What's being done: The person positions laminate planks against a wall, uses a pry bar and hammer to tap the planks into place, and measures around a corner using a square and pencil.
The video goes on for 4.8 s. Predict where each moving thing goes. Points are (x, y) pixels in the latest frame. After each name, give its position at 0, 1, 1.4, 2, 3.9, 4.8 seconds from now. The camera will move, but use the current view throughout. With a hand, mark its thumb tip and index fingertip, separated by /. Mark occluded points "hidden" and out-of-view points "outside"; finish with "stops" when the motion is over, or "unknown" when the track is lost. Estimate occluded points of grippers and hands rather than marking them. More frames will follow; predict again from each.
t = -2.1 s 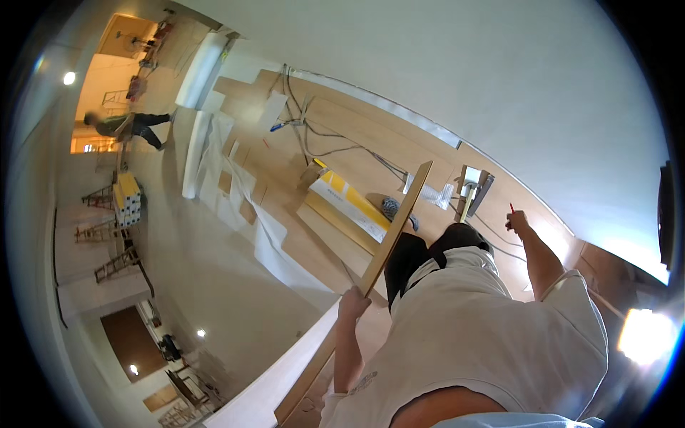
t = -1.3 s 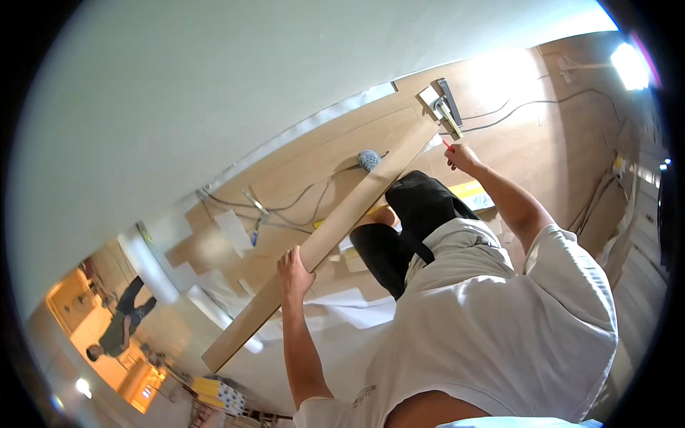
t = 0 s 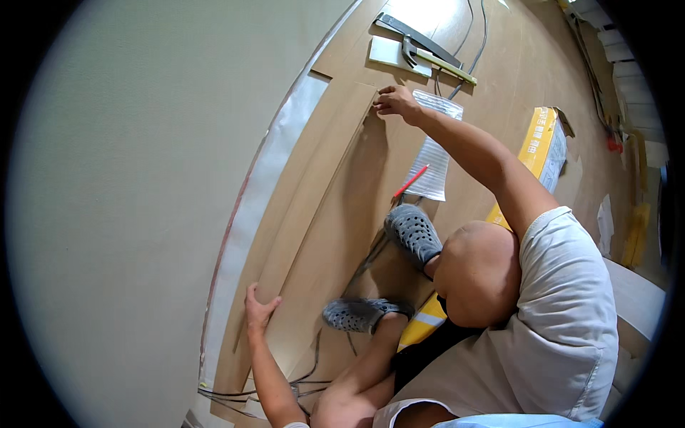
narrow laminate plank: (300, 203) (312, 178) (290, 183) (261, 186) (266, 171) (266, 179)
left hand: (280, 299)/(257, 284) (273, 300)/(252, 287) (265, 286)/(239, 274) (228, 279)/(220, 275) (228, 278)/(217, 273) (234, 271)/(220, 267)
right hand: (379, 97)/(377, 94) (395, 102)/(397, 101) (365, 68)/(364, 67) (320, 71)/(327, 69) (310, 73)/(325, 72) (318, 69)/(332, 69)

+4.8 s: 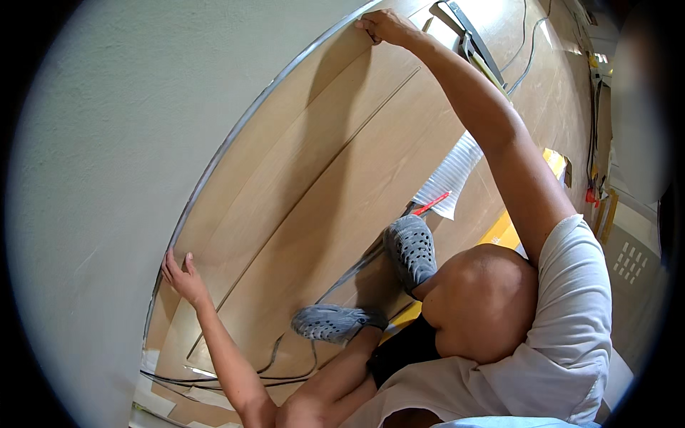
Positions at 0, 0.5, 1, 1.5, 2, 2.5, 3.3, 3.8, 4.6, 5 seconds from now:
narrow laminate plank: (248, 144) (233, 167) (217, 188) (188, 242) (200, 219) (174, 279) (176, 269) (176, 279) (203, 203) (174, 271)
left hand: (186, 254)/(170, 248) (187, 254)/(170, 247) (189, 254)/(173, 249) (179, 263)/(170, 256) (158, 322)/(151, 324) (148, 332)/(147, 338) (144, 324)/(144, 323) (145, 333)/(145, 332) (168, 347)/(171, 353) (158, 322)/(149, 314)
right hand: (356, 25)/(370, 32) (351, 30)/(348, 18) (320, 62)/(309, 58) (328, 50)/(321, 40) (337, 46)/(327, 33) (358, 47)/(336, 25) (371, 42)/(345, 20) (365, 42)/(339, 21) (358, 45)/(338, 23) (344, 49)/(323, 33)

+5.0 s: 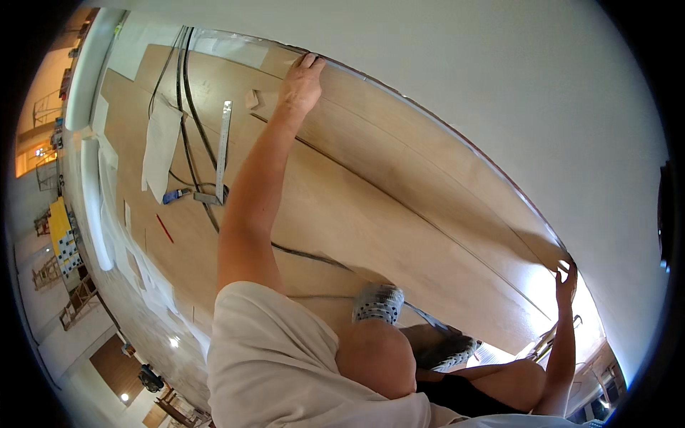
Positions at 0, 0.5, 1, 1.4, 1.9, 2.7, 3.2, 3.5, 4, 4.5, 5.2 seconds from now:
narrow laminate plank: (423, 131) (431, 142) (446, 145) (467, 173) (493, 186) (484, 178) (441, 118) stops
wide laminate plank: (375, 238) (375, 238) (375, 238) (375, 238) (375, 238) (375, 238) (375, 238) (393, 225) (395, 232) (337, 238) (302, 257)
left hand: (312, 74)/(322, 60) (316, 79)/(324, 64) (354, 73)/(330, 56) (329, 71)/(315, 63) (367, 93)/(360, 75) (370, 106)/(360, 77) (423, 215)/(423, 193) (440, 235)/(430, 208) (444, 242)/(418, 223) (308, 162)/(276, 171) (248, 134)/(242, 139)
right hand: (560, 273)/(570, 259) (560, 277)/(568, 263) (551, 264)/(559, 259) (543, 259)/(545, 252) (546, 251)/(556, 251) (543, 251)/(553, 246) (535, 317)/(541, 315) (545, 315)/(540, 315) (560, 321)/(557, 315) (529, 298)/(518, 296) (498, 295)/(484, 291)

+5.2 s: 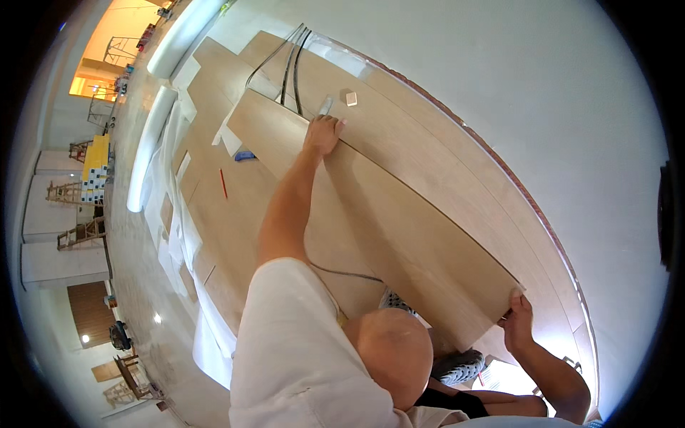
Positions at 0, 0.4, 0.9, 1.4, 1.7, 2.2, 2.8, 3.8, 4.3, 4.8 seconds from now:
wide laminate plank: (369, 214) (317, 203) (226, 178) (251, 174) (233, 157) stops
claw hammer with yellow handle: (541, 399) (541, 399) (541, 399) (541, 399) (541, 399) (544, 393) (547, 397) (515, 335) (517, 338) (466, 301)
flat dark metal pry bar: (560, 390) (560, 390) (560, 390) (560, 390) (560, 390) (560, 390) (560, 390) (515, 318) (430, 169) (427, 163)
left hand: (346, 121)/(336, 126) (315, 258)/(316, 259) (246, 249)/(254, 250) (314, 265)/(313, 267) (323, 248)/(317, 244) (315, 198)/(313, 182) (354, 205)/(354, 194) (459, 295)/(486, 278) (404, 197)/(402, 180) (419, 184)/(409, 161)
right hand: (518, 289)/(504, 291) (420, 262)/(411, 261) (473, 287)/(473, 280) (508, 388)/(507, 389) (521, 401)/(519, 403) (536, 393)/(543, 391) (545, 389)/(543, 396) (493, 330)/(502, 322) (500, 345)/(510, 344) (445, 307)/(455, 304)

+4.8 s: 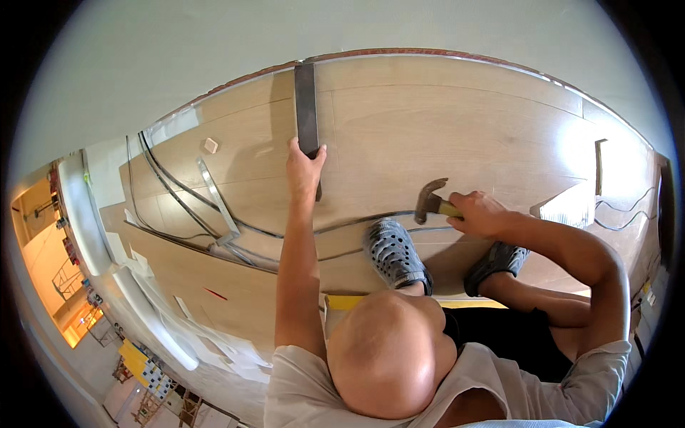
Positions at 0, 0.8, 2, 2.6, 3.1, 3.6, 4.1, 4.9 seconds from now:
claw hammer with yellow handle: (458, 211) (359, 174) (368, 187) (362, 191) (357, 192) (309, 180) (297, 192) (291, 174)
flat dark metal pry bar: (308, 126) (314, 128) (315, 130) (316, 130) (287, 134) (255, 139) (257, 132) (261, 120)
left hand: (324, 146)/(297, 140) (317, 82)/(293, 67) (321, 90)/(297, 68) (321, 90)/(297, 66) (289, 96)/(269, 103) (262, 106)/(247, 111) (256, 93)/(222, 93) (265, 88)/(235, 88)
right hand: (451, 220)/(457, 208) (339, 167)/(352, 173) (340, 183)/(357, 189) (340, 188)/(357, 189) (345, 196)/(356, 194) (296, 178)/(307, 180) (279, 191)/(296, 195) (278, 181)/(294, 187)

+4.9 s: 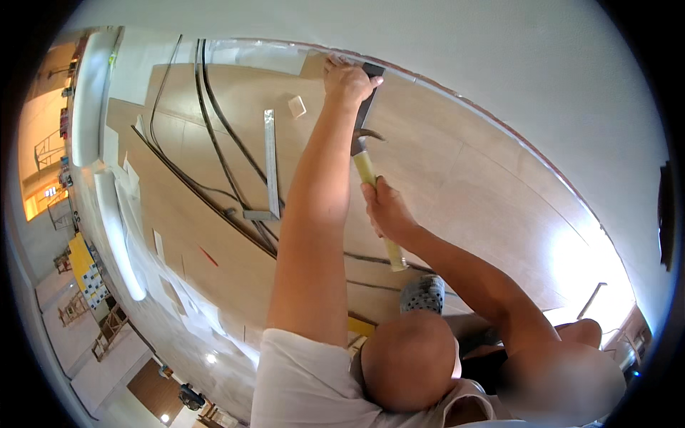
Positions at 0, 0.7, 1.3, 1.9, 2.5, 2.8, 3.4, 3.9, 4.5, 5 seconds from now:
claw hammer with yellow handle: (375, 192) (455, 247) (544, 330) (537, 307) (535, 281) (550, 276) (529, 285) (527, 282) (539, 297) (560, 310)
flat dark metal pry bar: (363, 112) (342, 124) (325, 126) (513, 218) (524, 221) (523, 220) (523, 221) (520, 218) (542, 237) (566, 255)
left hand: (381, 80)/(346, 57) (372, 85)/(335, 59) (354, 90)/(329, 82) (544, 201)/(530, 186) (549, 194)/(541, 161) (547, 189)/(538, 152) (545, 190)/(538, 153) (540, 189)/(531, 150) (568, 219)/(555, 206) (568, 235)/(586, 222)
right hand: (360, 194)/(371, 207) (455, 261)/(462, 250) (542, 337)/(545, 336) (533, 311)/(533, 311) (533, 290)/(533, 283) (549, 281)/(551, 275) (534, 287)/(534, 280) (530, 289)/(528, 281) (540, 306)/(538, 299) (561, 315)/(561, 309)

